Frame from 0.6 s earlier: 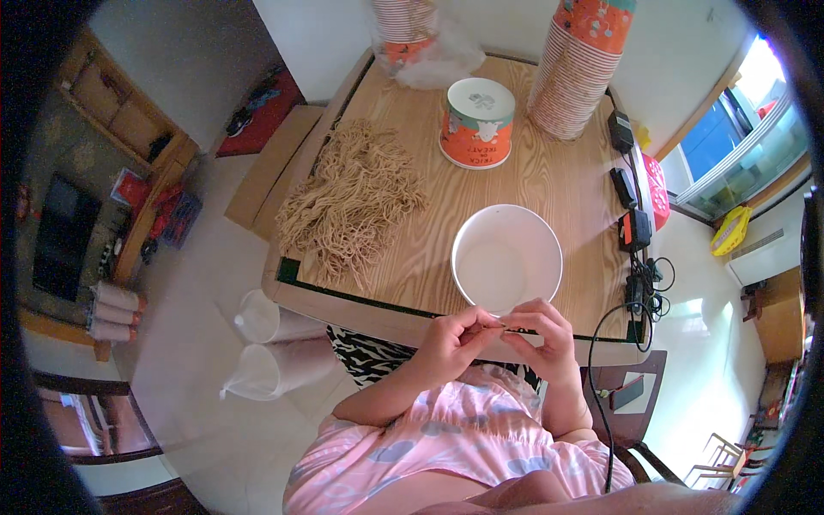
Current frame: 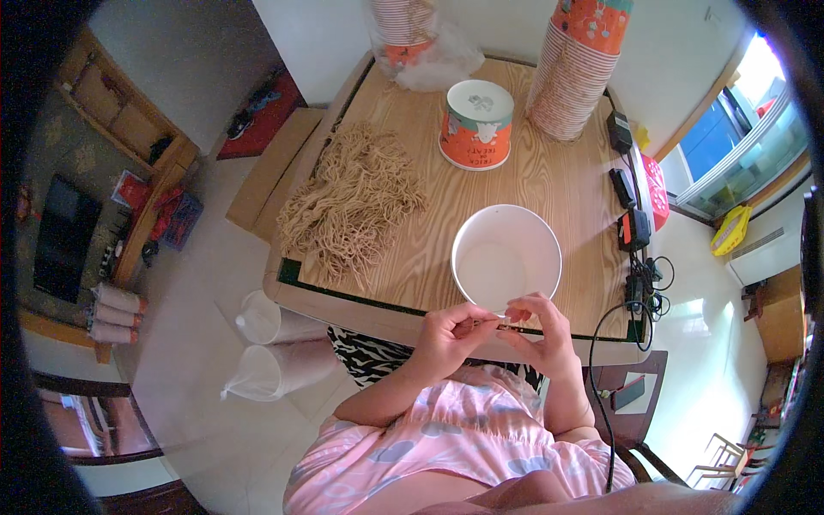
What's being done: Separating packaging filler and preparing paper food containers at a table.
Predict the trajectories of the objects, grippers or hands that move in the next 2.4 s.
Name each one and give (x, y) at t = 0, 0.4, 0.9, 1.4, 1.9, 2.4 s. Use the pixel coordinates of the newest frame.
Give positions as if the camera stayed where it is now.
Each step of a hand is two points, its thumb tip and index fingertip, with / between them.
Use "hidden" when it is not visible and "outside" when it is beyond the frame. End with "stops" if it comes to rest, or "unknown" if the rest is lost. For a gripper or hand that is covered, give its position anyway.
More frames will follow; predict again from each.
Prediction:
white-lined paper bucket: (506, 260) (506, 260) (506, 260) (478, 279) (467, 286) (467, 288)
piece of tan twine: (502, 324) (501, 321) (508, 305) (441, 340) (466, 251) (469, 250)
left hand: (492, 324)/(494, 317) (494, 325)/(496, 318) (505, 305)/(504, 302) (469, 237)/(465, 238) (479, 248)/(477, 245) (480, 247)/(478, 244)
right hand: (508, 326)/(513, 310) (507, 323)/(513, 316) (513, 298)/(518, 298) (523, 258)/(521, 229) (509, 282)/(512, 249) (511, 280)/(510, 248)

